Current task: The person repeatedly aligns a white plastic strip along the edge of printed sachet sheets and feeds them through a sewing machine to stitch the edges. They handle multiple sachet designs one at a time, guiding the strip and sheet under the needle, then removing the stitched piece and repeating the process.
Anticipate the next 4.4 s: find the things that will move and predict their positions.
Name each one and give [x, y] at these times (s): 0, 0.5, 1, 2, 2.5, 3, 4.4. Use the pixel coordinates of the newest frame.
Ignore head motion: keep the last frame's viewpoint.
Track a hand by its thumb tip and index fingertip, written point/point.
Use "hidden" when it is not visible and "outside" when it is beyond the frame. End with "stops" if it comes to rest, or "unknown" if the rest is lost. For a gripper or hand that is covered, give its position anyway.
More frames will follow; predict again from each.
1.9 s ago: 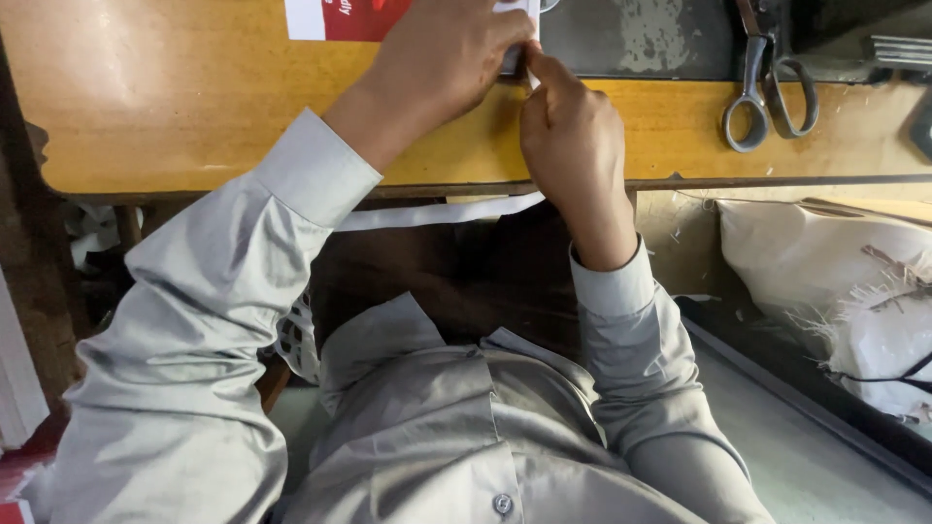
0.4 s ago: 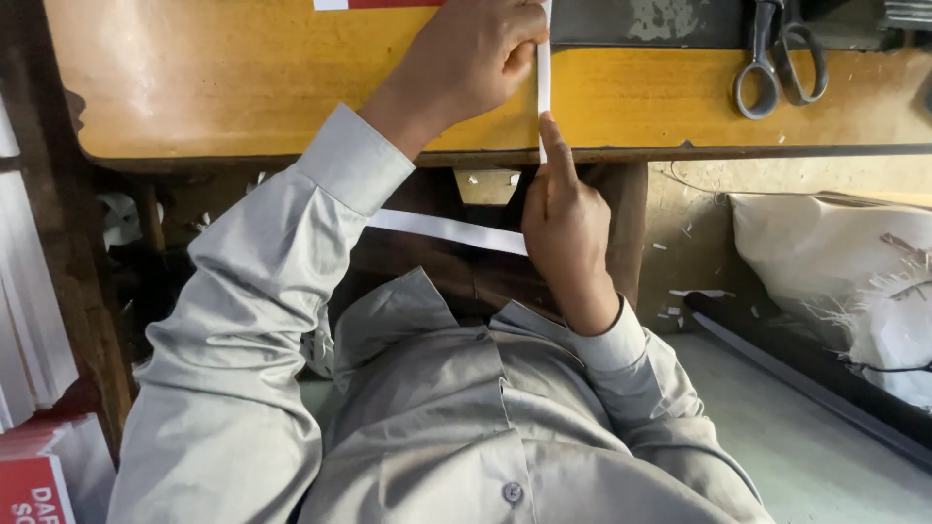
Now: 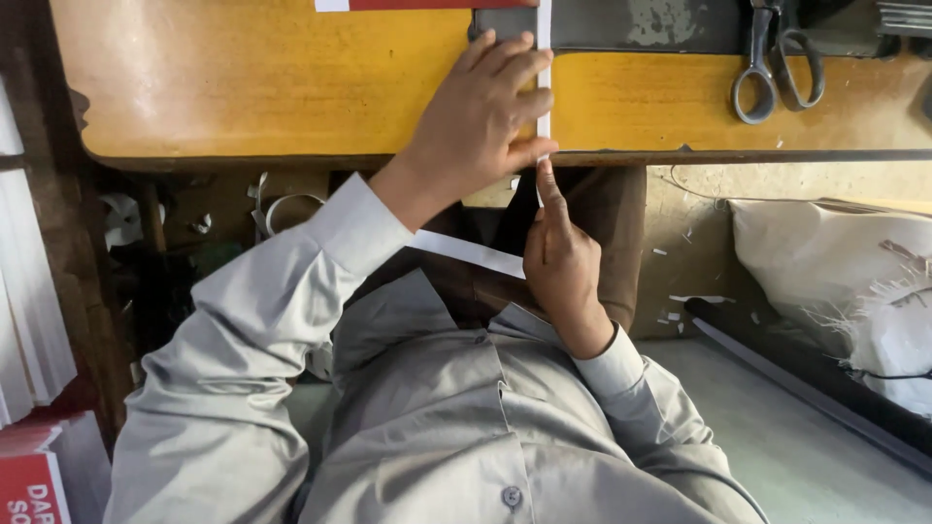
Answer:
white plastic strip: [545, 125] [543, 114] [543, 105] [540, 90] [539, 88] [541, 92] [554, 137]
left hand: [555, 145]/[542, 105] [555, 137]/[539, 91] [553, 116]/[536, 69] [366, 15]/outside unknown
right hand: [546, 219]/[548, 167] [544, 208]/[548, 157] [544, 199]/[550, 148] [541, 205]/[545, 157] [538, 209]/[543, 153] [538, 208]/[545, 150] [557, 212]/[565, 158]

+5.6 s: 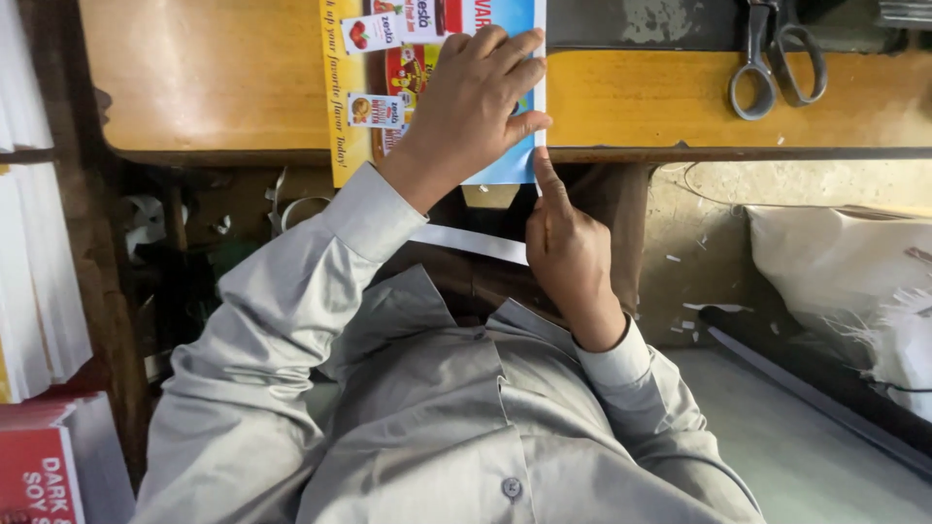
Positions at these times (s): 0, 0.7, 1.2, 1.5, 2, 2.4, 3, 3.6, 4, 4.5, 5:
white plastic strip: [540, 134] [540, 105] [536, 99] [536, 77] [535, 47] [534, 97] [535, 110] [534, 107] [534, 102] [537, 104] [521, 99]
blue and yellow Zesta sheet: [430, 73] [426, 41] [415, 18] [407, 2] outside [370, 8] [383, 11] outside stops
left hand: [547, 113]/[539, 66] [535, 90]/[532, 60] [516, 72]/[533, 66] [516, 35]/[520, 41] [515, 12]/[512, 12] [526, 27]/[503, 50] [540, 71]/[527, 55] [541, 109]/[526, 82] [540, 81]/[525, 52] [532, 68]/[525, 41] unknown
right hand: [547, 208]/[543, 155] [546, 170]/[541, 120] [544, 123]/[537, 81] [544, 98]/[536, 51] [545, 64]/[532, 22] [543, 165]/[539, 110] [540, 199]/[541, 150] [541, 204]/[542, 150] [543, 181]/[540, 131] [539, 178]/[542, 134] [531, 199]/[534, 156]

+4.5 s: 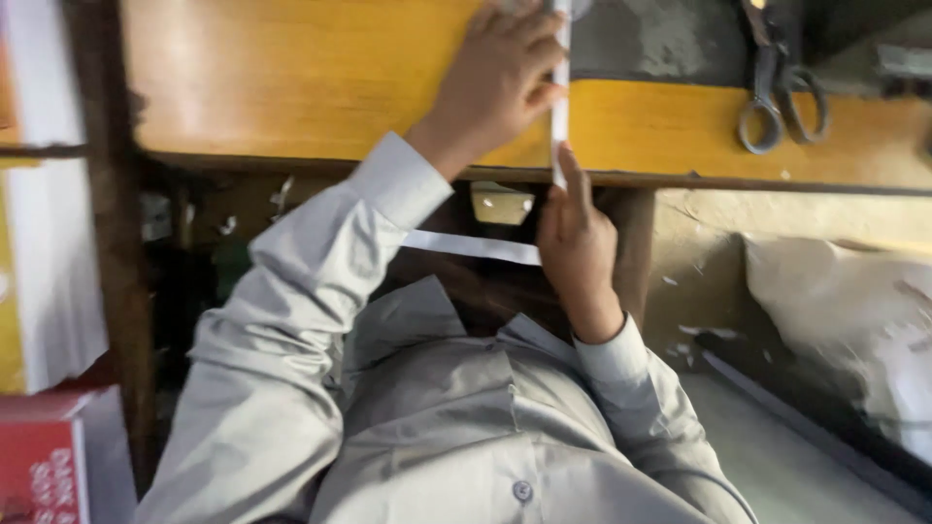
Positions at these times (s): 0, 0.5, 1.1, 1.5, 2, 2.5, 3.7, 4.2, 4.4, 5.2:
white plastic strip: [561, 124] [548, 119] [549, 113] [555, 119] [566, 131] [564, 136] [561, 139] [559, 118] [558, 107] [560, 71]
purple and orange Kadogo sheet: [6, 80] outside outside [104, 66] [462, 110] [461, 106] [458, 74] [454, 48] [452, 37] outside
right hand: [558, 194]/[564, 152] [551, 213]/[556, 172] [550, 219]/[556, 174] [553, 217]/[560, 170] [588, 210]/[574, 167] [562, 209]/[570, 163] [557, 211]/[563, 165] [563, 192]/[560, 144] [562, 173]/[560, 126] [567, 97]/[556, 56]

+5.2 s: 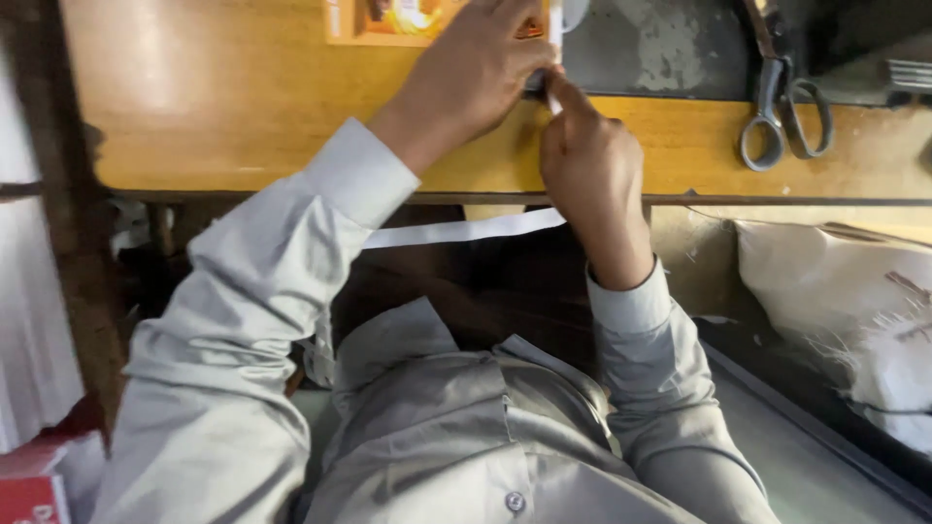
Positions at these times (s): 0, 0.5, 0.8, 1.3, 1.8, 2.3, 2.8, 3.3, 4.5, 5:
white plastic strip: [555, 95] [552, 135] [540, 161] [548, 154] [555, 148] [555, 146] [555, 145] [555, 134] [551, 139] [536, 150]
purple and orange Kadogo sheet: [422, 17] outside outside [438, 15] [429, 24] [440, 20] stops
left hand: [541, 62]/[543, 69] [554, 107]/[553, 91] [562, 132]/[536, 110] [555, 176]/[548, 147] [549, 83]/[558, 85] [551, 96]/[563, 71] [566, 159]/[558, 113] [563, 142]/[560, 97] [521, 160]/[533, 130] [24, 360]/outside
right hand: [563, 122]/[551, 76] [563, 173]/[547, 123] [544, 235]/[544, 192] [551, 253]/[551, 204] [564, 247]/[561, 194] [564, 248]/[558, 189] [555, 253]/[558, 202] [559, 244]/[557, 190] [551, 240]/[547, 206] [544, 250]/[544, 207]

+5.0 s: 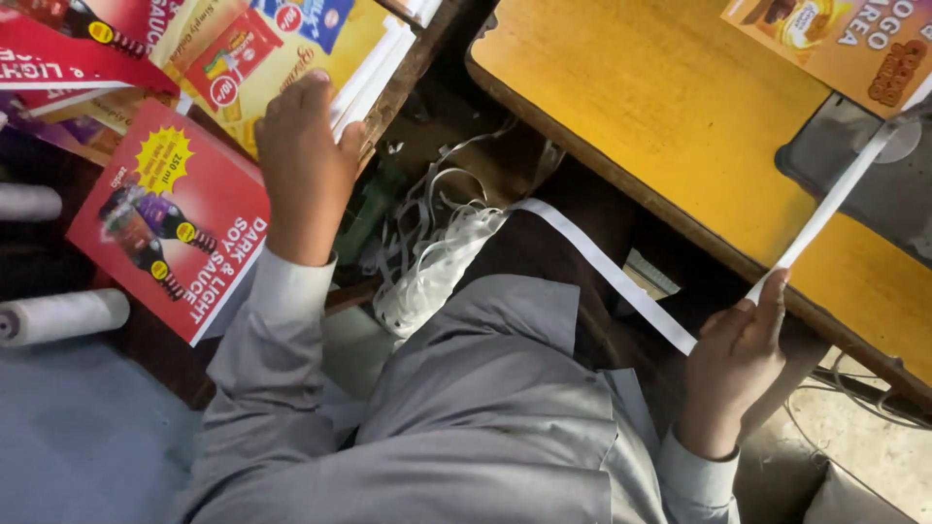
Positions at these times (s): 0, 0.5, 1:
white plastic strip: [815, 221] [821, 227] [878, 187]
yellow biscuit sheet: [269, 51] [384, 16] [697, 182]
left hand: [359, 122]/[328, 80] [413, 70]/[423, 54] [793, 226]/[817, 181]
right hand: [754, 306]/[781, 271] [756, 318]/[778, 283] [770, 318]/[780, 297]

